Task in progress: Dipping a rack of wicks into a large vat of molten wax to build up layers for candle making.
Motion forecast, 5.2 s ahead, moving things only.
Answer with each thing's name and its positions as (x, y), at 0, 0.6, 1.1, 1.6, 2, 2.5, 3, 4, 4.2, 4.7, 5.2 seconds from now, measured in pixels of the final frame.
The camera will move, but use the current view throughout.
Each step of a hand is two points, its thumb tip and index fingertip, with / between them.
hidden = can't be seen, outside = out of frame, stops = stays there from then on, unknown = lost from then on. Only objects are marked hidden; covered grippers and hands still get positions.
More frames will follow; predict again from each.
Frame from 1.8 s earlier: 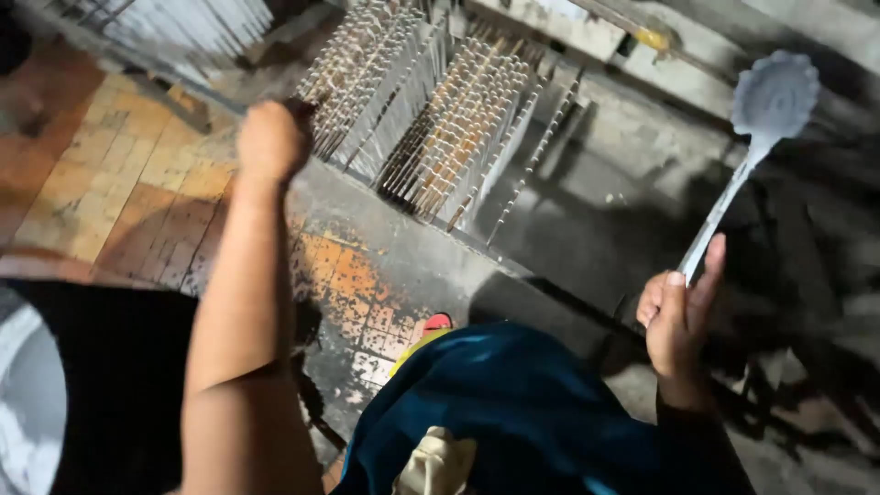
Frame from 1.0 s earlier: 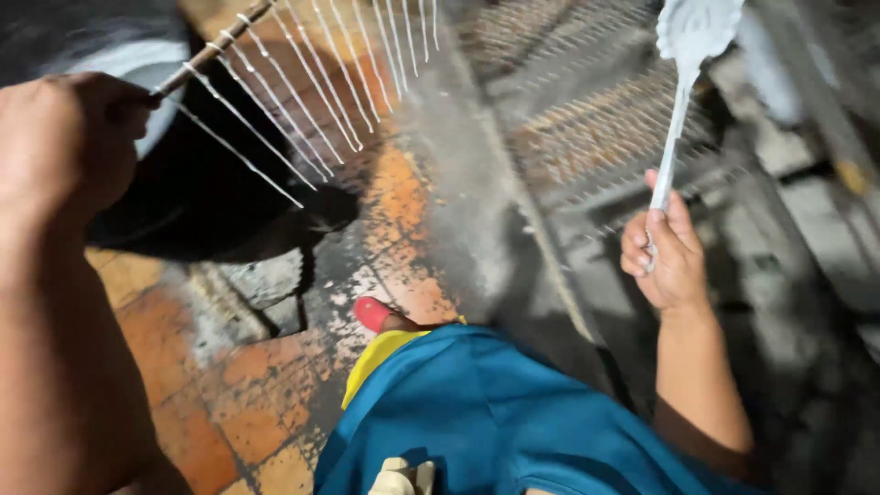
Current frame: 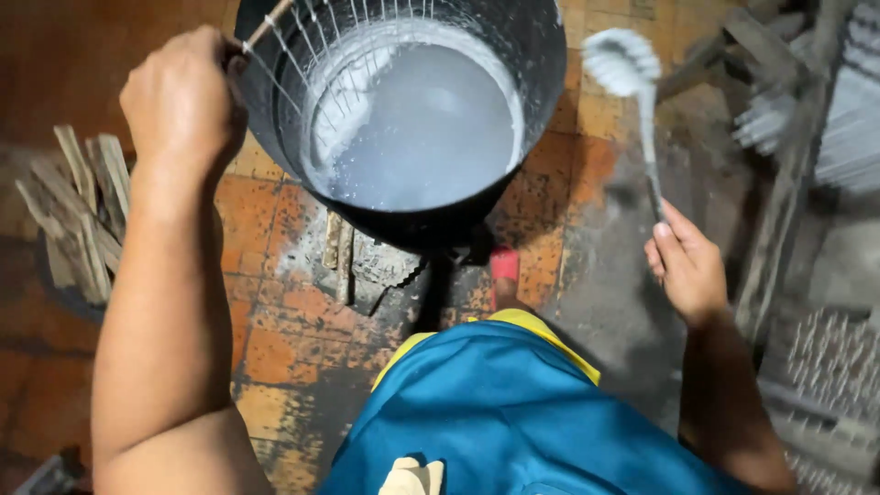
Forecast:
wooden stick with hanging wicks: (286, 7) (353, 4) (316, 5) outside (305, 4) (332, 26) (350, 27) (414, 133) (417, 120) stops
wax-coated ladle: (646, 124) (510, 112) (437, 56) (502, 117) (411, 108) (471, 160) (421, 147) (501, 21) (496, 1) outside outside
left hand: (228, 58)/(232, 64) (296, 123)/(291, 128) (273, 121)/(271, 120) (246, 95)/(244, 100) (252, 93)/(251, 96) (280, 108)/(281, 110) (306, 106)/(301, 102) (380, 191)/(382, 196) (380, 188)/(380, 197) (379, 189)/(377, 198) (373, 187)/(369, 195)
right hand: (661, 229)/(660, 200) (521, 92)/(526, 96) (472, 58)/(461, 62) (524, 101)/(531, 106) (457, 102)/(439, 107) (494, 150)/(499, 158) (469, 140)/(448, 149) (543, 71)/(540, 45) (533, 55)/(532, 32) (536, 59)/(543, 38) (543, 62)/(551, 40)

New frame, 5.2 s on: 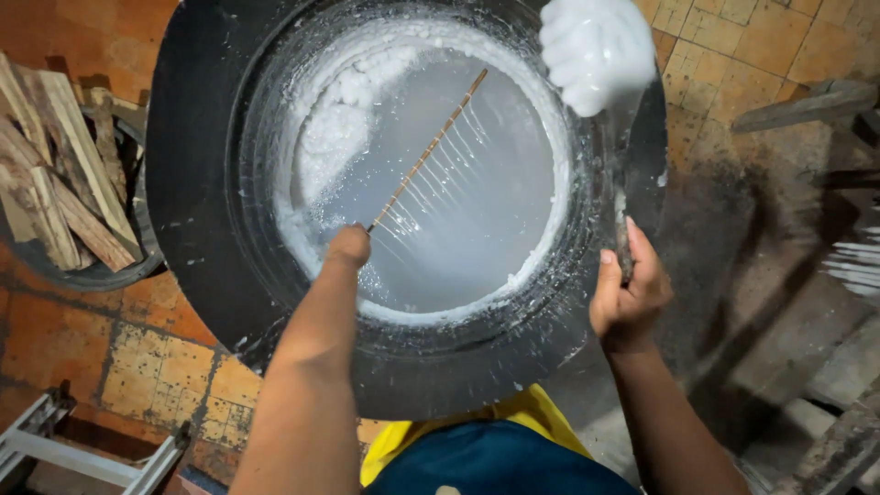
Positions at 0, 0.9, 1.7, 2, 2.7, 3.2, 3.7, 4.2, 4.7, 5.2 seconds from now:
wooden stick with hanging wicks: (429, 148) (354, 110) (441, 156) (438, 152) (439, 154) (437, 157) (409, 121) (348, 102) (451, 179) (439, 162)
wax-coated ladle: (619, 131) (650, 128) (644, 138) (652, 137) (658, 135) (655, 125) (659, 118) (660, 117) (658, 124) (665, 129)
left hand: (365, 235)/(359, 240) (275, 255)/(270, 243) (371, 257)/(369, 259) (374, 248)/(376, 251) (383, 241)/(378, 249) (382, 242)/(379, 249) (329, 225)/(329, 230) (272, 243)/(264, 233) (367, 301)/(368, 294) (371, 268)/(372, 268)

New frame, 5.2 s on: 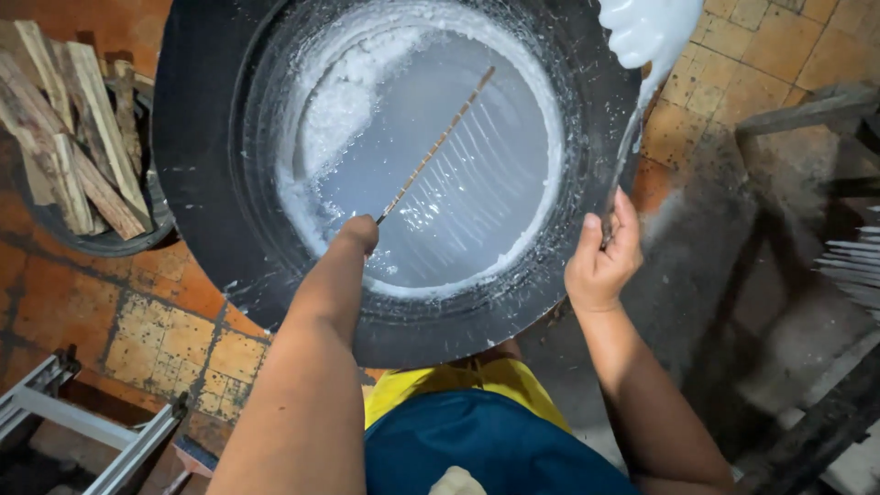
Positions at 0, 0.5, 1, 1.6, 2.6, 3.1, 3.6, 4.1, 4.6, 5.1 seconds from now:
wooden stick with hanging wicks: (439, 143) (430, 144) (430, 144) (422, 121) (430, 125) (444, 154) (432, 140) (434, 139) (429, 123) (393, 50)
wax-coated ladle: (642, 99) (657, 97) (664, 101) (644, 85) (637, 91) (639, 103) (643, 107) (649, 108) (652, 89) outside
left hand: (368, 243)/(369, 243) (374, 237)/(371, 245) (378, 232)/(373, 240) (345, 220)/(343, 219) (319, 268)/(320, 261) (367, 242)/(367, 244) (376, 228)/(372, 235) (383, 226)/(377, 234) (361, 217)/(354, 221) (225, 186)/(236, 182)
right hand: (594, 220)/(616, 196) (602, 221)/(622, 199) (605, 224)/(627, 202) (600, 213)/(624, 187) (597, 212)/(620, 189) (594, 222)/(617, 198) (594, 223)/(617, 200) (598, 220)/(620, 196) (599, 219)/(626, 188) (682, 99)/(679, 50)

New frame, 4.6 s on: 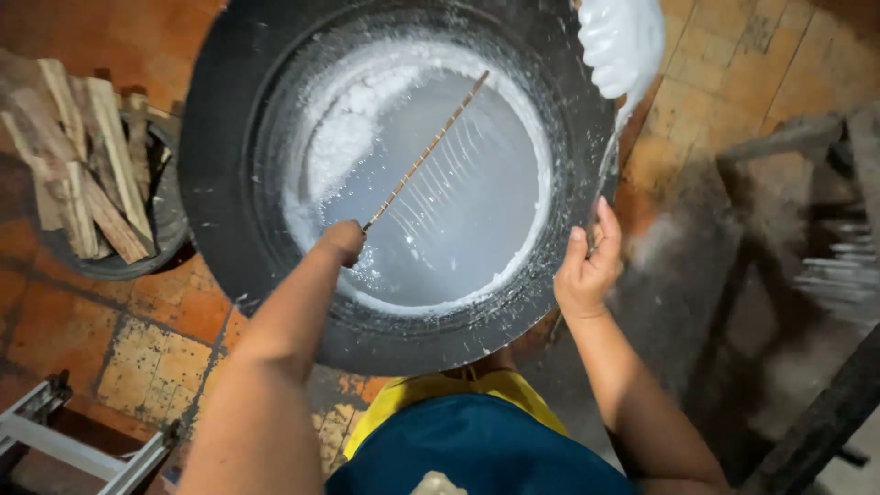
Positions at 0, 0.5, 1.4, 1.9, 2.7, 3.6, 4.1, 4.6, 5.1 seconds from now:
wooden stick with hanging wicks: (428, 150) (397, 84) (299, 105) (281, 126) (311, 128) (288, 199) (272, 184) (284, 171) (314, 167)
wax-coated ladle: (623, 117) outside outside outside outside outside outside outside outside
left hand: (363, 237)/(356, 241) (244, 201)/(253, 198) (314, 176)/(333, 123) (458, 114)/(431, 89) (298, 75)/(280, 51) (253, 257)/(238, 242) (45, 284)/(2, 249) (74, 278)/(42, 235) (145, 260)/(125, 234)
right hand: (583, 231)/(605, 203) (644, 123)/(639, 83) outside/(747, 38) outside/(753, 28) outside/(763, 81) outside/(806, 71) outside/(820, 24) outside/(809, 27) outside/(811, 17)

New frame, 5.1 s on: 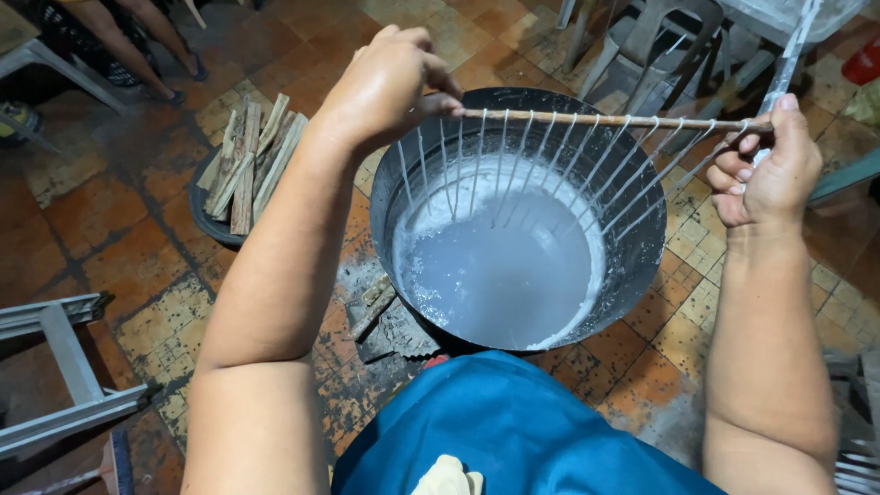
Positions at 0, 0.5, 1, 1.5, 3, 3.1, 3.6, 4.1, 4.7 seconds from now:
wooden stick with hanging wicks: (539, 117) (553, 117) (553, 89) (552, 88) (521, 142) (519, 144) (489, 118) (459, 106) (441, 109)
wax-coated ladle: (800, 30) (802, 49) (811, 56) (803, 67) (724, 111) (718, 114) (690, 162) (581, 268) (548, 200)
left hand: (466, 115)/(458, 108) (455, 137)/(436, 173) (446, 216)/(453, 193) (483, 214)/(497, 169) (512, 148)/(509, 141) (505, 157)/(503, 132) (459, 130)/(464, 126) (437, 105)/(426, 104) (423, 115)/(419, 102)
right hand: (787, 100)/(758, 133) (792, 107)/(763, 139) (819, 79)/(776, 124) (820, 76)/(777, 121) (734, 119)/(707, 152) (728, 121)/(702, 156) (708, 165)/(678, 173) (607, 265)/(601, 273) (582, 225)/(562, 216)

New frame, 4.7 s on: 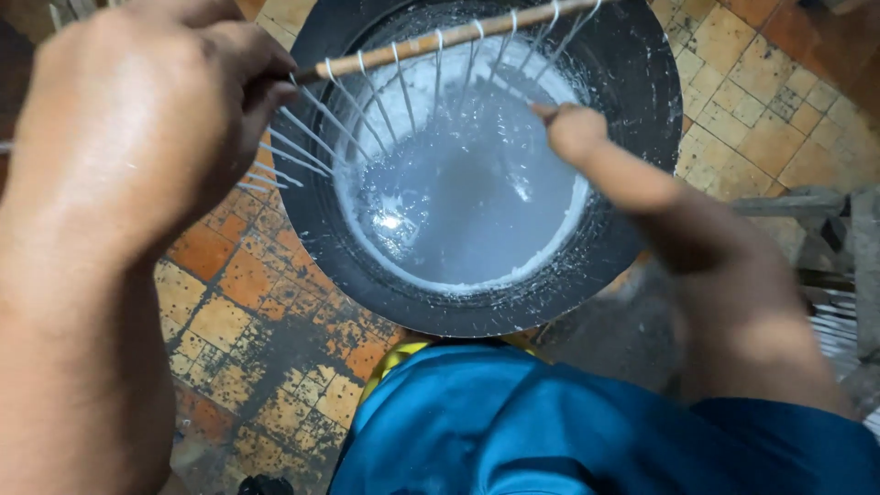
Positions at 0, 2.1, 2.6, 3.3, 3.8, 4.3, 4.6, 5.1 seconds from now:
wooden stick with hanging wicks: (319, 71) hidden hidden (484, 149) (472, 171) (461, 162) (460, 163) (466, 145)
wax-coated ladle: (517, 94) (526, 227) (393, 208) (537, 273) (543, 262) (530, 255) (529, 259) (573, 252)
right hand: (562, 126)/(537, 112) (553, 217)/(552, 222) (426, 224)/(432, 225) (587, 327)/(572, 299) (594, 332)/(581, 303) (581, 330)/(568, 302) (578, 333)/(568, 305) (587, 338)/(603, 307)

